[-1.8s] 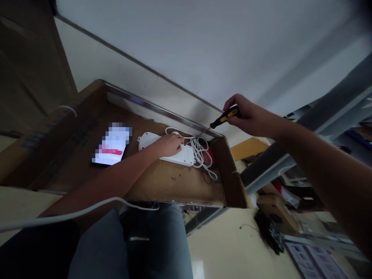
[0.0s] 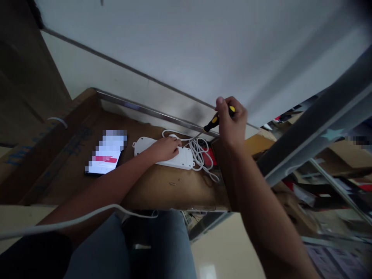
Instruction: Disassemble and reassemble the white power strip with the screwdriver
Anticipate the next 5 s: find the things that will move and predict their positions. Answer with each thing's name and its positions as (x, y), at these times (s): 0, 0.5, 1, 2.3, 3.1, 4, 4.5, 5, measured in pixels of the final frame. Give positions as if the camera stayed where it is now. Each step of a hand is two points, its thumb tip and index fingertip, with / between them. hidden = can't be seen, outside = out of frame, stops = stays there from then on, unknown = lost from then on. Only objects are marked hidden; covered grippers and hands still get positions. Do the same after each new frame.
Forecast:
black and yellow screwdriver: (213, 123) (211, 119) (213, 117) (208, 119) (210, 121) (212, 125) (213, 126) (212, 110)
left hand: (177, 149)/(180, 147) (178, 149)/(180, 148) (187, 154)/(188, 149) (199, 136)/(190, 136) (202, 139)/(193, 135) (199, 145)/(191, 144) (195, 146)/(187, 145) (196, 145)/(189, 144)
right hand: (217, 99)/(216, 111) (231, 107)/(212, 95) (227, 105)/(203, 107) (234, 110)/(213, 110) (230, 113)/(224, 103) (242, 112)/(231, 114) (245, 109)/(238, 92) (236, 91)/(222, 97)

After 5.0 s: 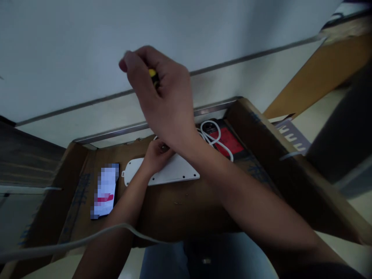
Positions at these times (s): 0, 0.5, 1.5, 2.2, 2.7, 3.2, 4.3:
black and yellow screwdriver: (159, 97) (168, 120) (179, 114) (162, 120) (171, 126) (174, 131) (174, 131)
left hand: (184, 146)/(179, 147) (183, 146)/(180, 148) (159, 189)/(144, 164) (161, 188)/(145, 164) stops
right hand: (126, 50)/(127, 77) (115, 71)/(106, 89) (155, 67)/(134, 69) (111, 86)/(117, 105) (140, 50)/(142, 92) (140, 99)/(148, 107) (153, 79)/(155, 105)

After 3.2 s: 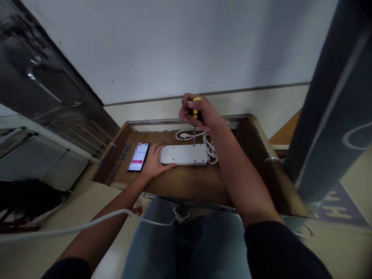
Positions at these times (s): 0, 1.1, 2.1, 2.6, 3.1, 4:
black and yellow screwdriver: (195, 121) (195, 121) (197, 118) (198, 120) (199, 117) (190, 133)
right hand: (185, 103)/(186, 107) (193, 97)/(189, 107) (185, 96)/(191, 102) (193, 104)/(196, 108) (188, 96)/(197, 105) (179, 101)/(183, 118)

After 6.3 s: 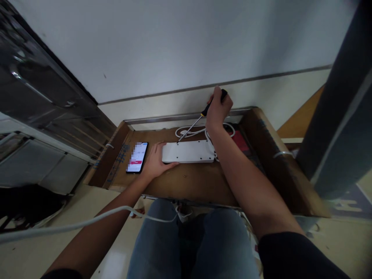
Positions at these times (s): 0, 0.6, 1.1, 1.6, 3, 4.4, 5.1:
black and yellow screwdriver: (204, 113) (194, 113) (168, 117) (168, 117) (170, 117) (168, 118) (168, 118)
right hand: (225, 84)/(210, 99) (195, 84)/(198, 98) (152, 98)/(163, 96) (148, 99)/(167, 94) (155, 91)/(157, 90) (152, 100)/(157, 93) (162, 92)/(151, 100)

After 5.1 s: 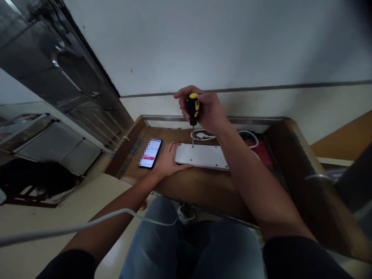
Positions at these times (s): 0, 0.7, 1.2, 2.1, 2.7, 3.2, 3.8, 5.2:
right hand: (194, 92)/(178, 98) (181, 103)/(183, 106) (177, 101)/(183, 101) (190, 108)/(184, 102) (194, 106)/(184, 97) (180, 105)/(189, 97) (181, 106)/(183, 102) (183, 109)/(179, 108)

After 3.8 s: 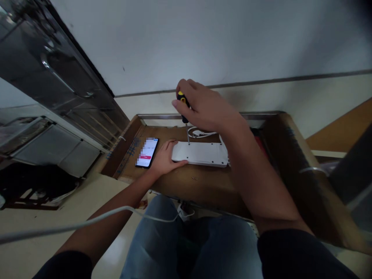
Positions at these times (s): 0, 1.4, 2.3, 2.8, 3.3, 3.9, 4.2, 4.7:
right hand: (172, 103)/(175, 99) (173, 106)/(170, 105) (178, 91)/(184, 107) (182, 89)/(181, 103) (179, 108)/(186, 95) (183, 119)/(180, 105) (187, 115)/(180, 108) (179, 105)/(193, 94)

